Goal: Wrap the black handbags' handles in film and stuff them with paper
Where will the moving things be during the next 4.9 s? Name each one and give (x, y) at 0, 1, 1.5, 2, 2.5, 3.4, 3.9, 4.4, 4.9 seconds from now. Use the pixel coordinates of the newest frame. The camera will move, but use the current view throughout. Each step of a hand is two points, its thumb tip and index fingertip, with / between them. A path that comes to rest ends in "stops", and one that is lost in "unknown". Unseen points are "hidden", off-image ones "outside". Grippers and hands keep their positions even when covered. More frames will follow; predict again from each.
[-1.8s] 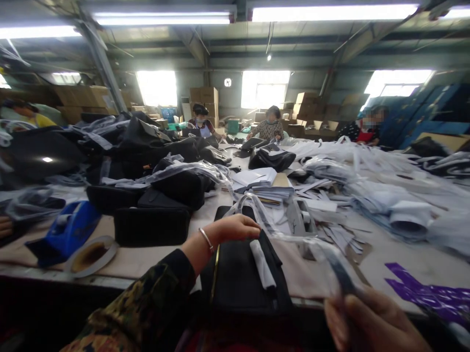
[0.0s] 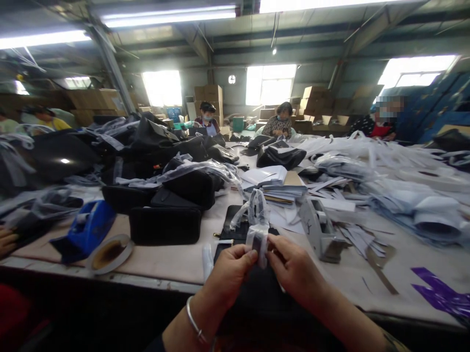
film-wrapped black handbag strap: (258, 238) (263, 237) (260, 242) (263, 240) (256, 238) (257, 248) (245, 223) (245, 207) (255, 233)
left hand: (259, 251)/(260, 262) (267, 262)/(270, 274) (267, 262)/(267, 280) (271, 274)/(280, 280) (259, 253)/(252, 265) (254, 258)/(247, 269) (248, 224)/(241, 231) (243, 200)/(238, 206) (261, 250)/(265, 254)
right hand: (271, 251)/(263, 245) (268, 266)/(270, 279) (268, 272)/(267, 288) (274, 256)/(279, 271) (265, 274)/(257, 279) (264, 273)/(259, 277) (248, 220)/(249, 224) (255, 232)/(253, 227) (262, 228)/(267, 239)

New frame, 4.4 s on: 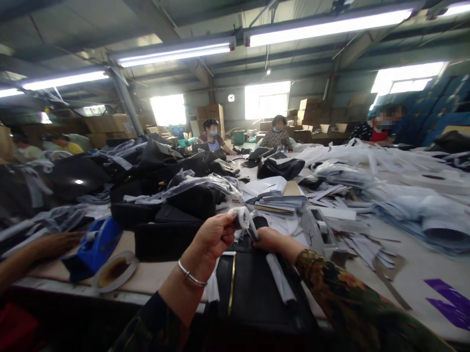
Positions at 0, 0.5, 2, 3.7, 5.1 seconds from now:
film-wrapped black handbag strap: (244, 219) (253, 245) (258, 253) (263, 278) (267, 279)
left hand: (240, 213)/(236, 219) (258, 262)/(263, 266) (261, 249)/(256, 262) (274, 305)/(272, 301) (284, 294)/(280, 301)
right hand: (256, 245)/(254, 239) (257, 239)/(264, 251) (268, 265)/(270, 266) (265, 275)/(272, 262) (267, 272)/(272, 258)

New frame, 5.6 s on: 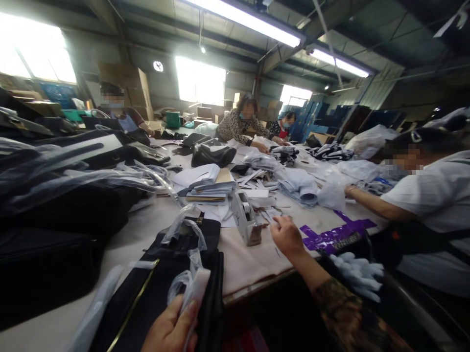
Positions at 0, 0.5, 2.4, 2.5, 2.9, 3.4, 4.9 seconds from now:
film-wrapped black handbag strap: (187, 290) (187, 292) hidden (184, 298) (185, 301) (185, 301) (178, 306)
white paper strip: hidden hidden hidden hidden (231, 267) (234, 286) (202, 296)
right hand: (271, 226)/(271, 221) (289, 247)/(282, 244) unknown

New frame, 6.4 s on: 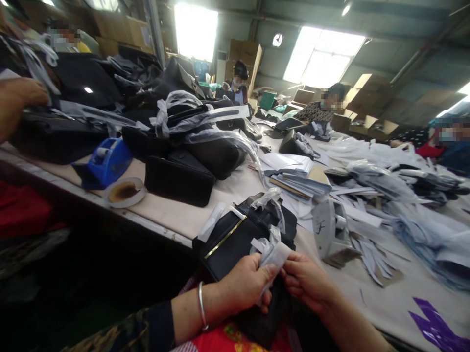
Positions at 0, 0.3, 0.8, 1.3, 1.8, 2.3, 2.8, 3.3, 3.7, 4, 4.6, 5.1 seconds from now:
film-wrapped black handbag strap: (272, 255) (270, 254) (271, 255) (270, 253) (262, 256) (267, 254) (270, 254) (263, 252) stops
white paper strip: (258, 245) (258, 248) (260, 246) (259, 245) (260, 246) (261, 247) (267, 249) (263, 250) (261, 248) (263, 257) stops
left hand: (281, 263)/(273, 273) (280, 264)/(274, 275) (283, 266)/(275, 272) (282, 262)/(275, 266) (280, 261)/(273, 267) (276, 259)/(270, 263) (276, 257)/(270, 262) (277, 255)/(270, 269) (278, 261)/(274, 269) (277, 257)/(274, 267) (276, 261)/(275, 271) (279, 270)/(272, 267)
right hand: (274, 262)/(277, 264) (275, 262)/(279, 269) (275, 265)/(283, 274) (287, 262)/(283, 259) (272, 263)/(259, 257) (296, 255)/(282, 242) (288, 275)/(278, 273) (274, 264)/(273, 267) (273, 269)/(278, 270) (271, 268)/(275, 271) (270, 267)/(274, 270) (269, 264)/(272, 265)

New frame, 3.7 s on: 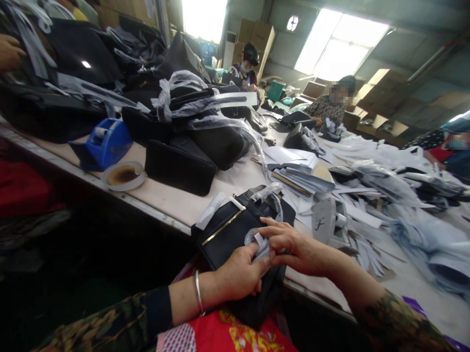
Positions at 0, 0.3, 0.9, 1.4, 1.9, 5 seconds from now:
white paper strip: (260, 240) (261, 249) (263, 250) (261, 251) (262, 250) hidden
right hand: (271, 261)/(276, 262) (269, 260)/(273, 264) (268, 260)/(272, 263) (268, 256)/(271, 257) (271, 243)/(263, 236) unknown

